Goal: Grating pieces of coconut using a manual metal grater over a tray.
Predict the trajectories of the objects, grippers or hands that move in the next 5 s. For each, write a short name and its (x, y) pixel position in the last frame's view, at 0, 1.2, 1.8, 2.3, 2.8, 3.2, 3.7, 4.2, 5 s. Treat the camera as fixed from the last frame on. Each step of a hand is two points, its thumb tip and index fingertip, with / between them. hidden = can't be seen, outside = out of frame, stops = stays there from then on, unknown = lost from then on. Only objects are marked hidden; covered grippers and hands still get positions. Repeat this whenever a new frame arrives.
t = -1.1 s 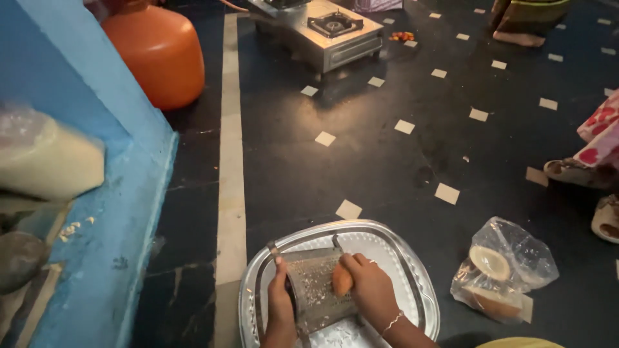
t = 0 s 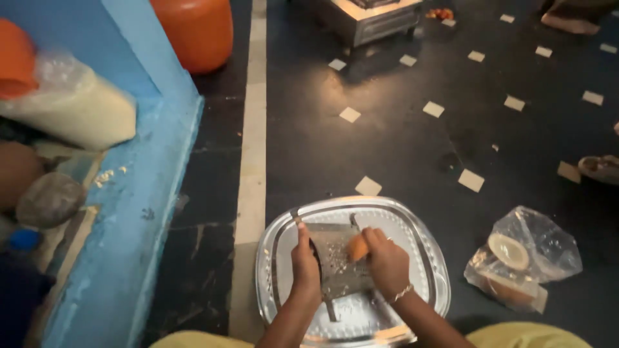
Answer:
coconut piece with brown skin: (359, 247) (348, 251) (347, 249) (362, 240) (343, 255) (366, 236) (358, 245) (376, 245) (347, 252)
left hand: (299, 224)/(327, 231) (299, 227)/(323, 244) (302, 228)/(325, 244) (302, 231)/(325, 243) (302, 230)/(324, 250) (302, 229)/(324, 246) stops

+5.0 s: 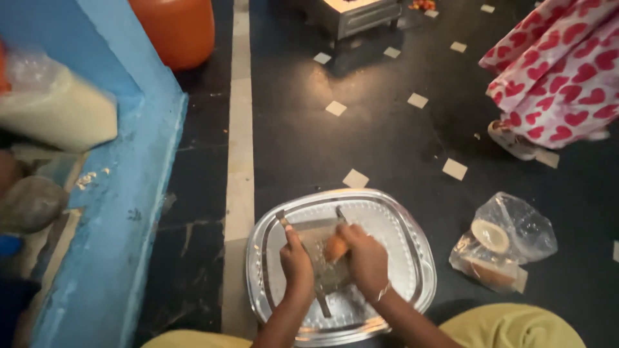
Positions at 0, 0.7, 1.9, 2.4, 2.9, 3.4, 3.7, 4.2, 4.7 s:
coconut piece with brown skin: (336, 246) (341, 248) (355, 232) (354, 228) (350, 232) (394, 221) (402, 228) (388, 228) (363, 242)
metal grater with legs: (322, 257) (325, 260) (330, 249) (333, 247) (330, 247) (337, 244) (334, 245) (347, 232) (347, 232)
left hand: (288, 226)/(311, 241) (291, 227)/(312, 245) (291, 225)/(313, 241) (293, 225)/(316, 242) (293, 226)/(316, 238) (291, 221)/(304, 241) (289, 221)/(289, 229) (331, 227)/(323, 218) (352, 241)/(347, 236)
right hand: (355, 239)/(346, 226) (358, 241)/(347, 226) (362, 238)/(359, 224) (361, 237)/(352, 223) (362, 235)/(355, 223) (390, 228)/(385, 225) (397, 230)/(389, 226) (386, 231)/(383, 222) (364, 247)/(363, 232)

